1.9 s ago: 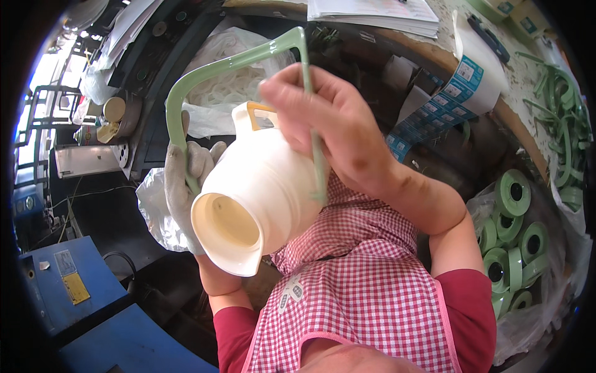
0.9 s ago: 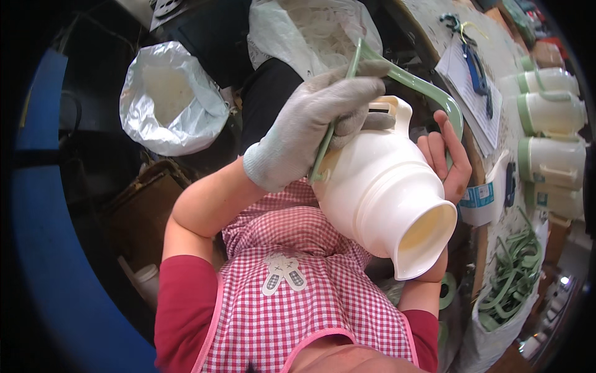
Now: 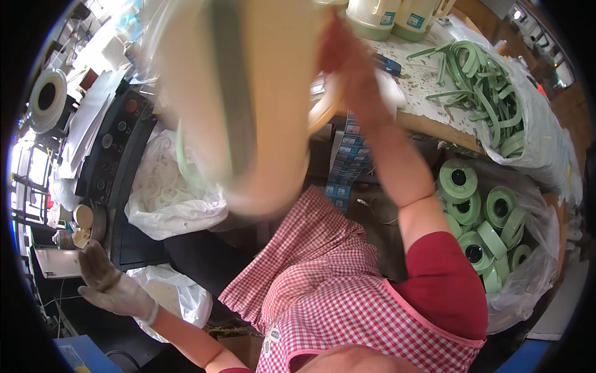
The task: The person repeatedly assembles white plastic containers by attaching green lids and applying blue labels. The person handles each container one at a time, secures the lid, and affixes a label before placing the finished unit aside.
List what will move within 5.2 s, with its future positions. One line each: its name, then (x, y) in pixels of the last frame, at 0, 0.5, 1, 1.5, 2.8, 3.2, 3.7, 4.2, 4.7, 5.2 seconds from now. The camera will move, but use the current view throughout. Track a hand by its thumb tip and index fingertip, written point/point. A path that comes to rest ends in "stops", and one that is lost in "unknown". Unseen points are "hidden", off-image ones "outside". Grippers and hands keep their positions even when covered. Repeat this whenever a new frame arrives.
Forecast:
white plastic jug: (244, 98) (332, 35) hidden hidden hidden hidden outside stops
white plastic jug: hidden hidden hidden hidden outside outside (212, 372) (216, 225) (219, 222) (227, 220)
blue barcode label: hidden (367, 114) (359, 95) hidden hidden hidden hidden (372, 128) (267, 234) (273, 231)
strip of blue labels: (350, 154) (350, 154) (357, 137) (359, 146) (372, 128) (368, 131) (335, 170) (320, 150) stops
left hand: (81, 282)/(81, 245) (170, 231)/(184, 221) (183, 234)/(199, 226) (207, 304)/(206, 296) outside (301, 369)/(302, 369) outside (258, 288)/(244, 274) (291, 253)/(282, 239) (299, 254)/(290, 240)
right hand: (313, 22)/(308, 46) outside (371, 98)/(372, 87) (401, 77)/(396, 68) (395, 65)/(391, 61) (391, 70)/(393, 64) (378, 118)/(376, 113) (376, 132)/(375, 119) (261, 231)/(257, 219) (264, 227)/(264, 208)

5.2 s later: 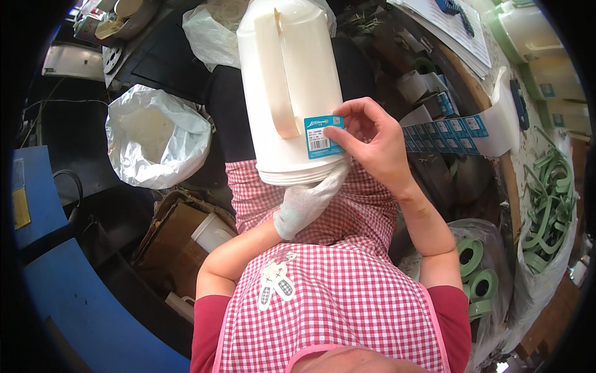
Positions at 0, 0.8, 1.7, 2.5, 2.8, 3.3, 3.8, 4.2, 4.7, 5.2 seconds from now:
white plastic jug: (291, 91) (284, 115) (102, 147) (155, 117) (164, 117) (181, 97) (254, 82) (281, 97) (288, 115) (293, 101)
blue barcode label: (325, 136) (330, 191) (159, 93) hidden hidden hidden hidden hidden hidden hidden
translucent sealing ring: hidden hidden hidden (273, 11) (190, 119) hidden hidden hidden hidden hidden
small dark knife: hidden (460, 14) (460, 14) (460, 14) (460, 14) (460, 14) (449, 11) hidden hidden hidden
left hand: (335, 178)/(337, 159) (178, 28)/(227, 36) (75, 195)/(56, 167) (201, 127)/(133, 90) (233, 133)/(175, 80) (240, 136)/(186, 80) (138, 27)/(166, 14) outside/(244, 0) outside/(260, 2) (254, 70)/(253, 38)
right hand: (334, 128)/(344, 109) (249, 15)/(259, 27) outside (266, 27)/(272, 16) (247, 138)/(195, 112) (259, 154)/(241, 148) (451, 17)/(450, 11) (447, 23)/(453, 29) (440, 15)/(454, 26) (309, 71)/(331, 71)

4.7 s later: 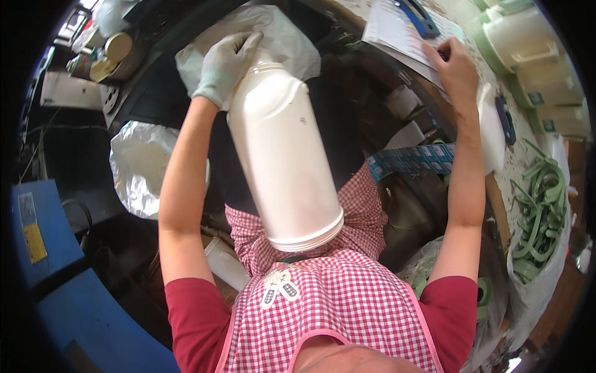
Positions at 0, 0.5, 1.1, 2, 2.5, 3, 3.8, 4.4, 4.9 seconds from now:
white plastic jug: (284, 157) (285, 153) (283, 153) (279, 159) (207, 161) (231, 69) (98, 30) hidden hidden
white plastic jug: hidden hidden hidden hidden hidden hidden (469, 10) (264, 115) (264, 81)
shiny logo sticker: hidden (283, 129) (285, 132) (256, 138) hidden hidden hidden hidden hidden
left hand: (257, 41)/(249, 42) (249, 124)/(245, 90) (269, 127)/(240, 80) (228, 33)/(226, 24) (64, 102)/(112, 65) (170, 212)/(195, 156) (88, 108)/(149, 60) unknown
right hand: (427, 43)/(442, 52) (299, 129)/(319, 125) (417, 63)/(438, 75) (286, 75)/(291, 39) (347, 155)/(332, 179) outside unknown

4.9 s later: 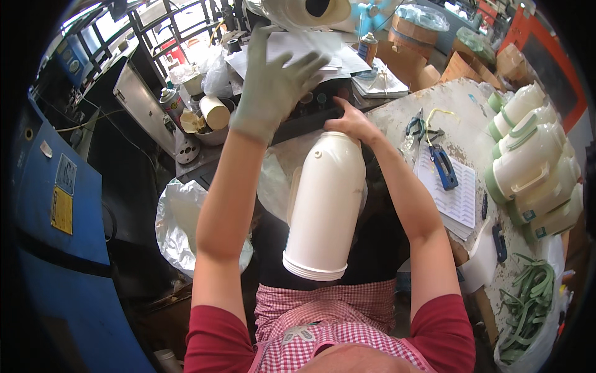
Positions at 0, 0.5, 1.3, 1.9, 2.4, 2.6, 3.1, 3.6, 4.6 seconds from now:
white plastic jug: (326, 205) (322, 202) (300, 227) (336, 287) (336, 268) (351, 285) (356, 285) (351, 281) (301, 263)
round green screw lid: hidden hidden hidden (350, 214) (346, 213) (353, 235) (357, 239) (370, 216) (372, 194)
left hand: (276, 34)/(302, 36) (244, 242)/(260, 249) (279, 146)/(287, 131) (284, 201)/(303, 204) (306, 245)/(311, 177) (308, 305)/(313, 222) (343, 284)/(338, 230) (351, 188)/(352, 187) (300, 269)/(298, 253)
right hand: (326, 126)/(336, 99) (316, 120)/(320, 106) outside (394, 244)/(391, 185) (409, 208)/(371, 183) (372, 285)/(387, 215) (359, 274)/(389, 239) (357, 235)/(385, 205) (519, 295)/(516, 295)

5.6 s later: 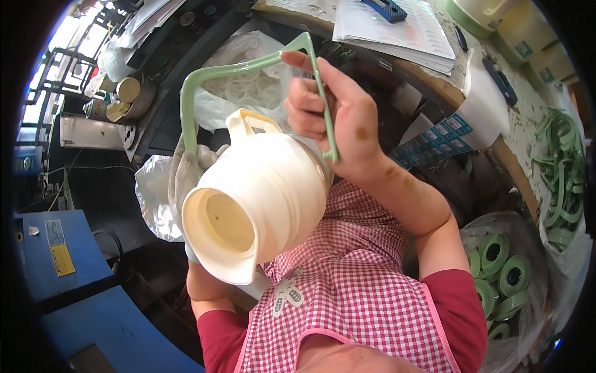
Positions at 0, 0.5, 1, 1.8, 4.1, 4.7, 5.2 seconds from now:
white plastic jug: (261, 200) (374, 171) (378, 168) hidden hidden hidden outside
white plastic jug: hidden hidden hidden hidden (217, 321) (198, 289) (242, 216)
green carrying handle: (244, 65) (269, 90) (256, 72) hidden hidden hidden hidden
left hand: (183, 156)/(197, 135) (209, 142)/(235, 108) (234, 135)/(243, 110) (198, 243)/(199, 238) (240, 326)/(232, 330) (204, 333)/(194, 341) (234, 275)/(221, 263)
right hand: (324, 62)/(281, 62) (351, 68)/(325, 81) (366, 77)/(335, 79) outside unknown

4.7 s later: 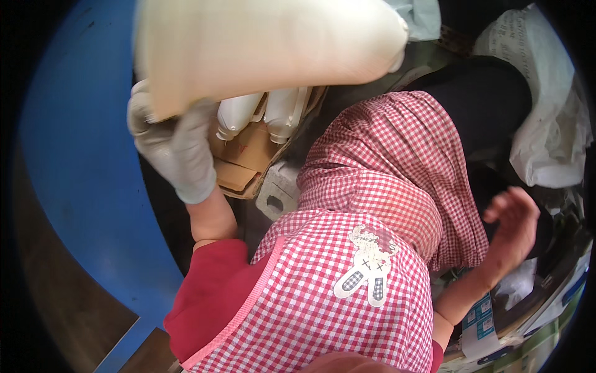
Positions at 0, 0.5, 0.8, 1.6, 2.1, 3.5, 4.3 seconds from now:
white plastic jug: (270, 47) (476, 150) (559, 183) (529, 327) hidden (527, 102) (573, 214)
left hand: (192, 106)/(165, 101) (326, 96)/(334, 63) (413, 34)/(434, 47) unknown

